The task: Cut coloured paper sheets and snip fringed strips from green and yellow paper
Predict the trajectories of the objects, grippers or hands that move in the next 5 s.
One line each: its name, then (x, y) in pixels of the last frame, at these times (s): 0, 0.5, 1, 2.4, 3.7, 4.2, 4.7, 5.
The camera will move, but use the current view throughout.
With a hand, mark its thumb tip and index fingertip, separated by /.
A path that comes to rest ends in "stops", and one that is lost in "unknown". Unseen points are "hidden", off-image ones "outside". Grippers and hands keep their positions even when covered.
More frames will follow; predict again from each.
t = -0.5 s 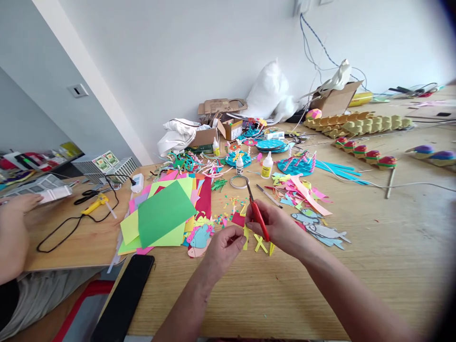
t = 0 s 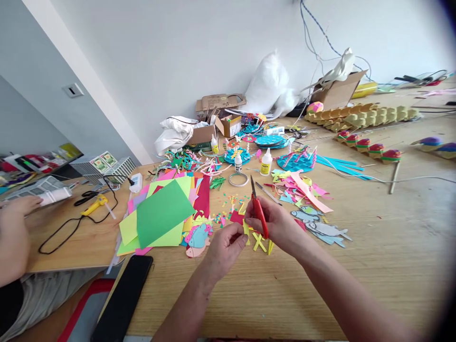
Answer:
red-handled scissors: (258, 208) (266, 222) (262, 257) (260, 258) stops
yellow paper strip: (247, 231) (237, 217) (235, 213) (234, 216) (237, 222) (240, 226) stops
left hand: (246, 237)/(242, 243) (243, 227)/(241, 236) (242, 220)/(243, 230) (239, 222)/(240, 232) (238, 224)/(241, 232) stops
right hand: (247, 222)/(250, 216) (252, 225)/(259, 230) (253, 247)/(260, 259) (252, 250)/(260, 267) (254, 251)/(260, 264) (253, 251)/(261, 267) stops

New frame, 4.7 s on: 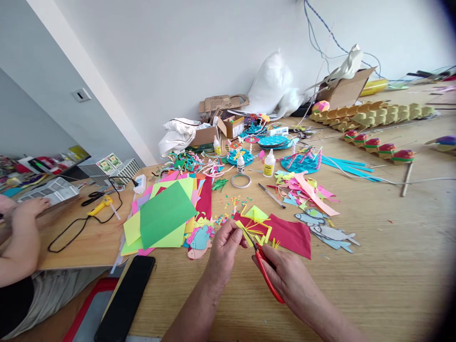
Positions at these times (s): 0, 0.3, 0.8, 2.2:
yellow paper strip: (241, 228) (240, 229) (245, 238) (249, 245)

